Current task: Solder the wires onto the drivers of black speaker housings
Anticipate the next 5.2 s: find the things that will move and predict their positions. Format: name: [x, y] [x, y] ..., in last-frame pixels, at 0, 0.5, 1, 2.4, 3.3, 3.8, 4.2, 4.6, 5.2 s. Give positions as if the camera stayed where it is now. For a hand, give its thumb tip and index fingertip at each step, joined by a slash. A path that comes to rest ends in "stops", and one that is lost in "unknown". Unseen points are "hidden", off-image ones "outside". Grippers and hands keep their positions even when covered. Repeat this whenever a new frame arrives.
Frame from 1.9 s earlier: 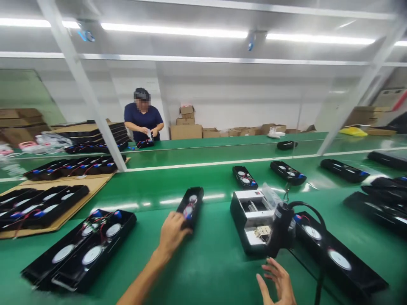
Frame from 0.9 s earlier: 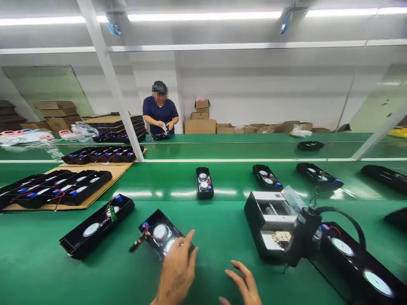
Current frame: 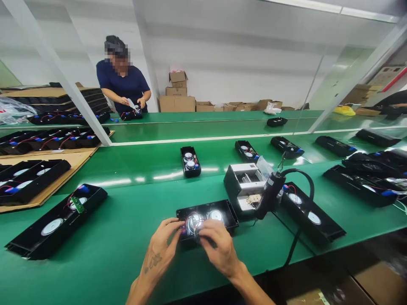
black corded electric screwdriver: [269, 195] [269, 195] [269, 195] [269, 195] [269, 195] [269, 195] [270, 190] [307, 200] [297, 218]
left hand: [179, 229]/[184, 224] [192, 241]/[191, 215] [194, 240]/[203, 223] [195, 226]/[196, 212] [197, 230]/[195, 218] [197, 239]/[196, 233] [191, 240]/[197, 241] [192, 240]/[199, 240] [199, 240]/[205, 240]
right hand: [202, 236]/[198, 234] [206, 225]/[204, 232] [208, 239]/[204, 240] [199, 226]/[197, 218] [199, 228]/[197, 222] [203, 237]/[198, 232] [260, 196]/[270, 192] [277, 192]/[289, 189] [261, 212]/[268, 205]

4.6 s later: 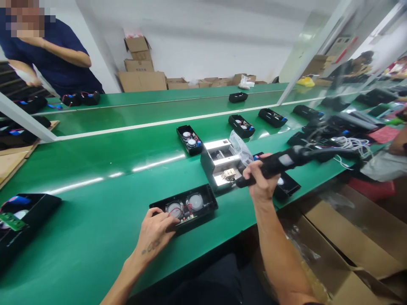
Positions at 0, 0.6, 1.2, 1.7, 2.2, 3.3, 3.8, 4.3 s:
black corded electric screwdriver: [270, 166] [260, 185] [235, 190] [305, 174] [252, 177] [261, 164] [259, 139] [257, 154]
left hand: [171, 225]/[178, 223] [178, 223]/[183, 221] [180, 222]/[183, 221] [178, 221]/[182, 222] [177, 222]/[182, 222] stops
right hand: [245, 164]/[255, 159] [228, 186]/[235, 178] [208, 192]/[216, 185] [266, 160]/[274, 148] [239, 171]/[246, 166] [241, 161]/[247, 153] [248, 135]/[257, 131] [234, 154]/[242, 153]

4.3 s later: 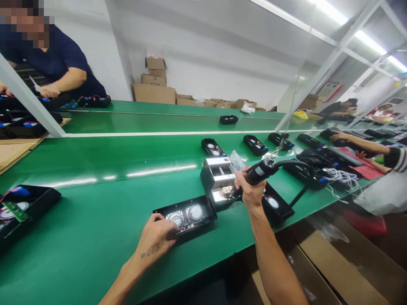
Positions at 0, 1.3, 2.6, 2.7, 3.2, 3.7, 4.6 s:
black corded electric screwdriver: [256, 175] [228, 206] [205, 203] [203, 203] [216, 202] [259, 179] [210, 207]
left hand: [168, 233]/[175, 235] [171, 235]/[175, 235] [178, 233]/[175, 233] [178, 232]/[174, 235] [181, 237]/[174, 235] [173, 230]/[174, 237] [172, 236]/[171, 235]
right hand: [235, 172]/[242, 172] [203, 206]/[211, 206] [177, 211]/[185, 204] [174, 211]/[182, 203] [187, 205]/[194, 198] [239, 172]/[247, 174] [177, 213]/[186, 207]

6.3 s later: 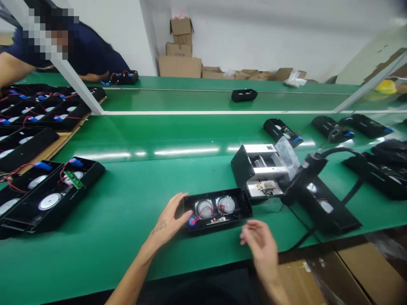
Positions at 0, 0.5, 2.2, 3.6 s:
black corded electric screwdriver: [303, 178] [304, 179] [225, 203] [293, 221]
left hand: [191, 210]/[188, 194] [184, 202]/[184, 196] stops
right hand: [249, 229]/[255, 225] [290, 175]/[298, 175] [198, 205]/[205, 200] [246, 216]/[251, 214]

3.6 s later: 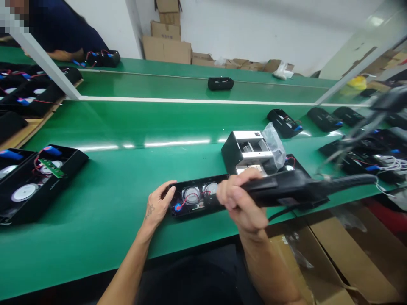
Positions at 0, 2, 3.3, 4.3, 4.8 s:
black speaker housing: [200, 197] [199, 195] [188, 203] [188, 203] [184, 206]
black corded electric screwdriver: [273, 190] [275, 166] [226, 222] [216, 219] [226, 223]
left hand: [174, 187]/[176, 183] [173, 186]/[175, 182] [180, 232]/[159, 208] [180, 231]/[159, 206] [184, 232]/[151, 205]
right hand: [233, 189]/[238, 187] [185, 201]/[188, 203] [210, 224]/[207, 220] [198, 224]/[195, 220] unknown

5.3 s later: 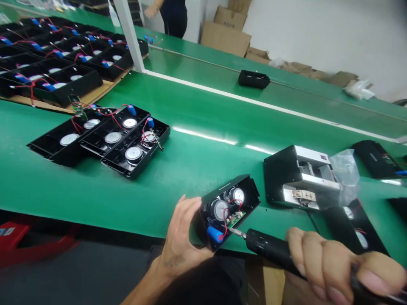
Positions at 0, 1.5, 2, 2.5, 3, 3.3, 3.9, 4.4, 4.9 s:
black speaker housing: [226, 210] [214, 202] [213, 202] [212, 201] [210, 200] [209, 199] [207, 199] [206, 198] [210, 200]
black corded electric screwdriver: [331, 269] [330, 238] [255, 213] [261, 218] [250, 210] [267, 212] [244, 202] [259, 203] [283, 208]
left hand: [212, 235]/[201, 202] [193, 225]/[185, 191] [195, 227]/[184, 192] [194, 226]/[182, 191] [195, 225]/[182, 191] [194, 225]/[182, 191] [194, 225]/[180, 191] [194, 225]/[181, 191] [196, 230]/[181, 190]
right hand: outside/[355, 282] [292, 231]/[291, 221] [222, 209]/[226, 205] [232, 217]/[231, 209] [222, 207]/[228, 204] [240, 209]/[240, 202] [217, 205]/[224, 201] [236, 206]/[237, 202] [260, 208]/[257, 204]

